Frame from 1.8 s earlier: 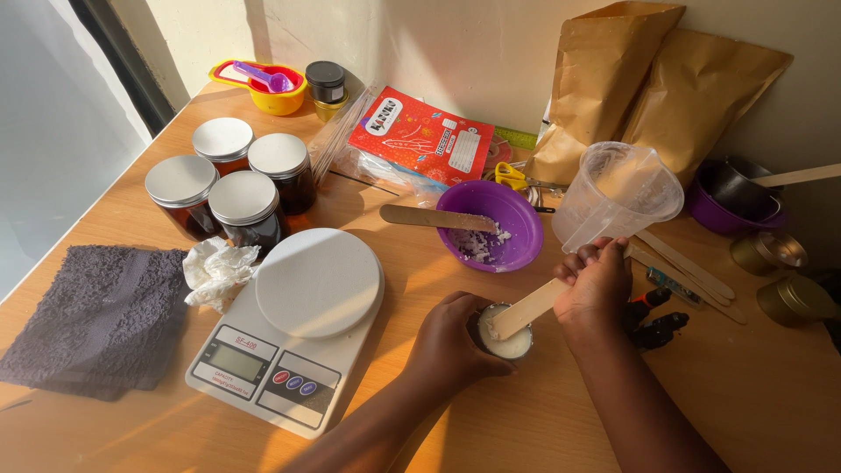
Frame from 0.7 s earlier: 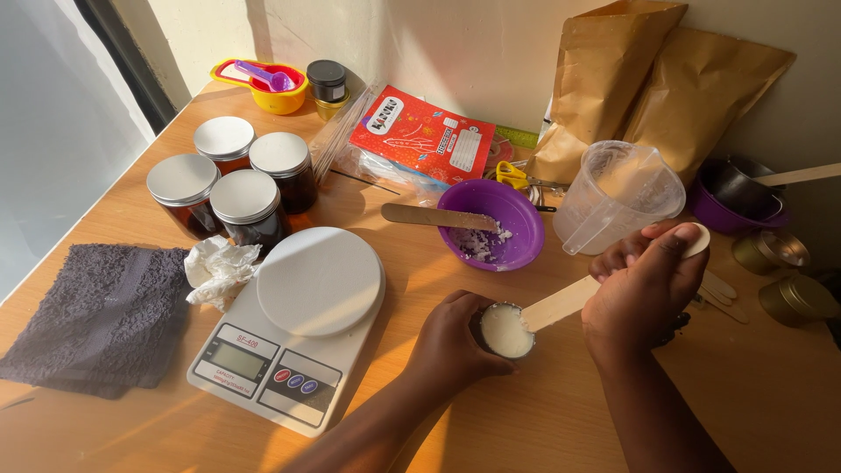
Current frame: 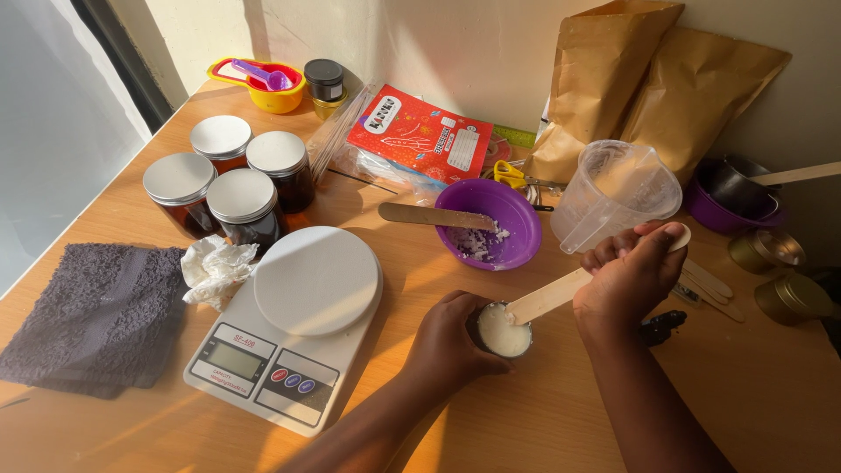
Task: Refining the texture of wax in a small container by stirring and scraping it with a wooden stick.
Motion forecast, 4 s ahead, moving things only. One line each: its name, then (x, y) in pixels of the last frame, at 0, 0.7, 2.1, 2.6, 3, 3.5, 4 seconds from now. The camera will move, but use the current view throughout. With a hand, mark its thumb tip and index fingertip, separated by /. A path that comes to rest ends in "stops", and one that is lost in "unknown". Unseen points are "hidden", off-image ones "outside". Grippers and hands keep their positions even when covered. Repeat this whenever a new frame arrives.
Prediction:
pale wooden stirring stick: (591, 276) (569, 280) (593, 275) (576, 280) (566, 286) (597, 275) (588, 277)
right hand: (678, 227)/(643, 240) (646, 232)/(618, 241) (667, 216)/(640, 227) (640, 223)/(616, 233) (625, 234)/(608, 241) (679, 221)/(650, 233) (663, 215)/(632, 229)

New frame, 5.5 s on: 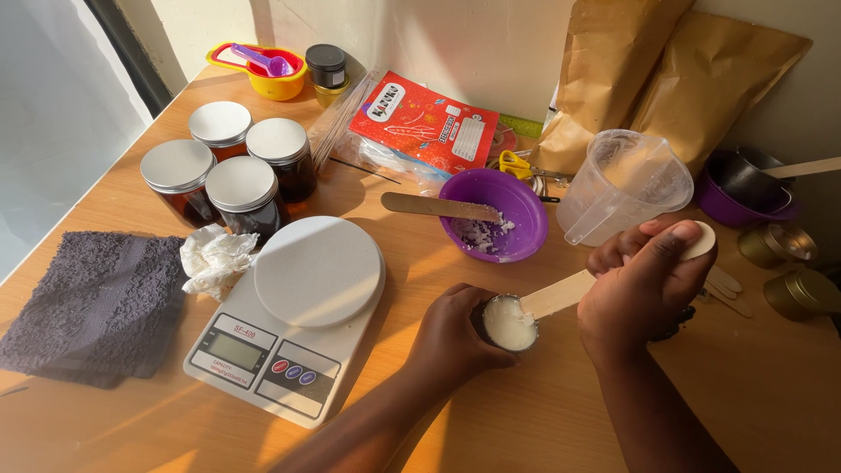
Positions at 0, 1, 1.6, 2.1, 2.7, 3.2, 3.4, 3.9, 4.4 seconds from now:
pale wooden stirring stick: (607, 277) (583, 268) (588, 266) (596, 270) (590, 266) (578, 279) (579, 280) (606, 268) (600, 266)
right hand: (694, 228)/(656, 236) (660, 217)/(634, 225) (672, 205)/(641, 218) (672, 203)/(640, 218) (657, 195)/(629, 210) (635, 220)/(615, 226) (638, 228)/(619, 228) (676, 205)/(645, 219) (660, 196)/(636, 209)

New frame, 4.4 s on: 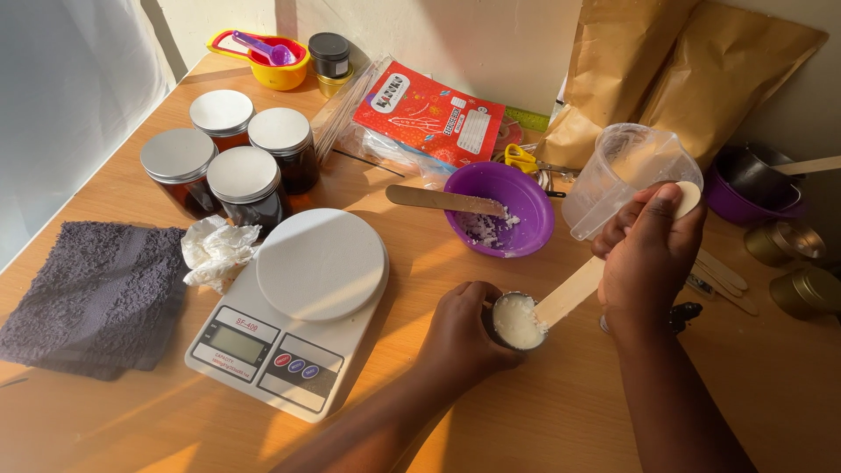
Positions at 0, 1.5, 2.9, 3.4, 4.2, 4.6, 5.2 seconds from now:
pale wooden stirring stick: (608, 261) (606, 267) (597, 282) (614, 259) (600, 263) (612, 269) (608, 286)
left hand: (519, 354)/(502, 309) (511, 355)/(508, 306) (517, 354)/(514, 327) (517, 361)/(505, 288) (511, 359)/(511, 338) stops
right hand: (671, 191)/(646, 204) (680, 205)/(646, 216) (654, 235)/(639, 233) (692, 185)/(657, 207) (646, 192)/(625, 197) (657, 206)/(640, 207) (659, 240)/(646, 232)

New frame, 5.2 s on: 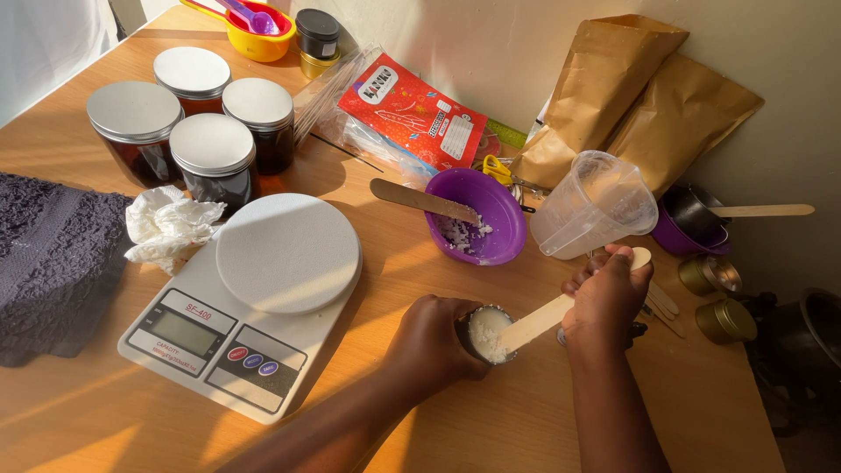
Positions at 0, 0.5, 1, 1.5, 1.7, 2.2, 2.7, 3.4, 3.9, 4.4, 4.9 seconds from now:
pale wooden stirring stick: (572, 302) (559, 306) (595, 295) (589, 287) (578, 288) (570, 300) (580, 297) (602, 301) (597, 294) (574, 294) (586, 292)
left hand: (481, 366)/(482, 346) (488, 365)/(476, 319) (477, 371)/(484, 320) (478, 372)/(488, 321) (482, 369)/(491, 330) (481, 366)/(493, 339) (490, 357)/(497, 321) (480, 358)/(486, 324) (481, 358)/(487, 321) (479, 358)/(488, 326) (480, 364)/(485, 313)
right hand: (622, 264)/(611, 255) (610, 271)/(603, 265) (672, 245)/(646, 251) (649, 233)/(629, 239) (636, 232)/(619, 237) (629, 258)/(612, 257) (644, 246)/(627, 253) (707, 267)/(658, 276) (702, 261)/(653, 271) (655, 257)/(623, 269) (670, 256)/(637, 267)

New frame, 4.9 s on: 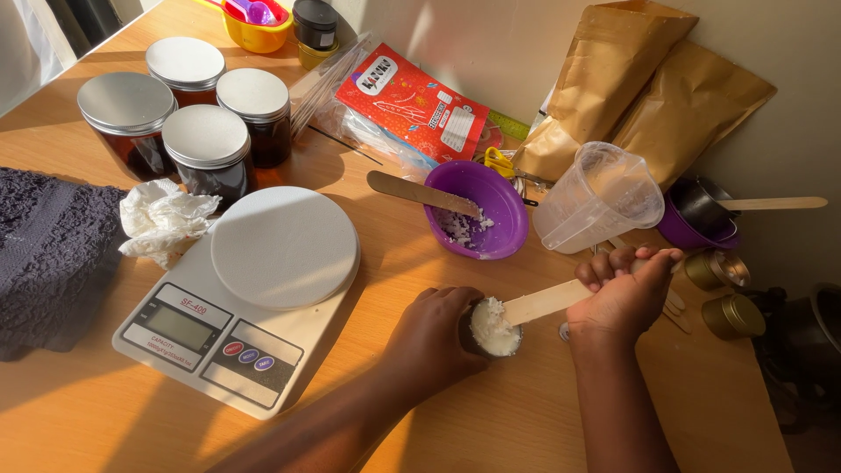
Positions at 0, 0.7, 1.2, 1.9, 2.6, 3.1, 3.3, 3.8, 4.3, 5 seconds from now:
pale wooden stirring stick: (589, 288) (606, 291) (601, 248) (569, 241) (580, 233) (590, 230) (592, 229) (574, 232) (576, 243) (543, 236)
darker wax-coated wooden stick: (423, 194) (423, 194) (423, 194) (437, 195) (467, 214) (459, 233) (456, 222) (457, 227) (448, 207) (422, 191)
left hand: (479, 360)/(485, 309) (479, 361)/(485, 314) (506, 386)/(479, 293) (407, 179)/(395, 173) (430, 226)/(417, 241) (452, 244)/(437, 263) (437, 234)/(421, 258) (435, 233)/(412, 264) (408, 212)/(393, 233) (373, 201)/(353, 211)
right hand: (676, 250)/(641, 262) (719, 253)/(664, 264) (689, 259)/(663, 247) (609, 236)/(618, 235) (606, 231)/(621, 235) (632, 231)/(643, 241) (639, 231)/(646, 240) (616, 232)/(627, 240) (612, 240)/(632, 241) (575, 251)/(591, 246)

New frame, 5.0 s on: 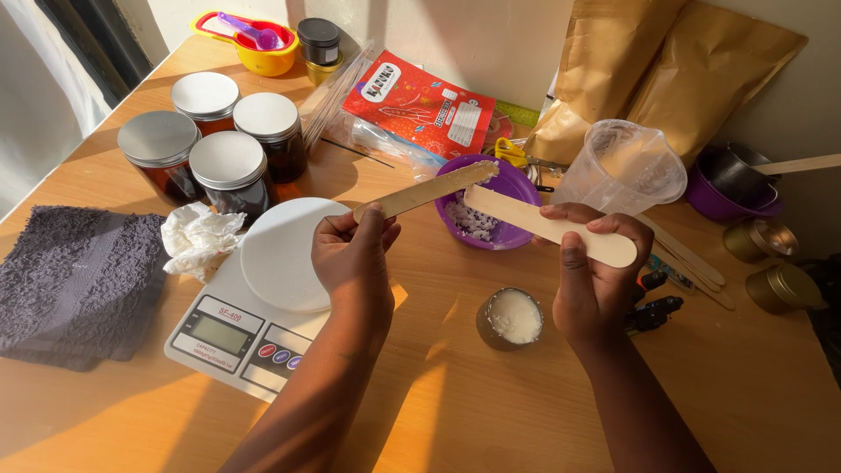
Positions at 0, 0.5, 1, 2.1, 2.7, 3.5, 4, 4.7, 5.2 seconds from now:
pale wooden stirring stick: (547, 223) (574, 214) (541, 220) (545, 219) (551, 217) (573, 212) (592, 215) (579, 213) (580, 209)
darker wax-coated wooden stick: (428, 191) (422, 196) (441, 204) (448, 206) (445, 208) (463, 216) (451, 208) (453, 214) (455, 214)
left hand: (382, 205)/(364, 216) (381, 207)/(363, 216) (411, 213)/(402, 219) (419, 219)/(412, 225) (412, 219)/(404, 223) (429, 225)/(422, 233) (420, 217)/(405, 236) (422, 222)/(413, 228) (423, 223)/(412, 229)
right hand: (579, 236)/(596, 229) (605, 219)/(625, 218) (566, 230)/(572, 221) (570, 231)/(575, 225) (569, 225)/(574, 219) (601, 211)/(619, 217) (628, 204)/(643, 216) (632, 205)/(638, 219) (616, 206)/(634, 213)

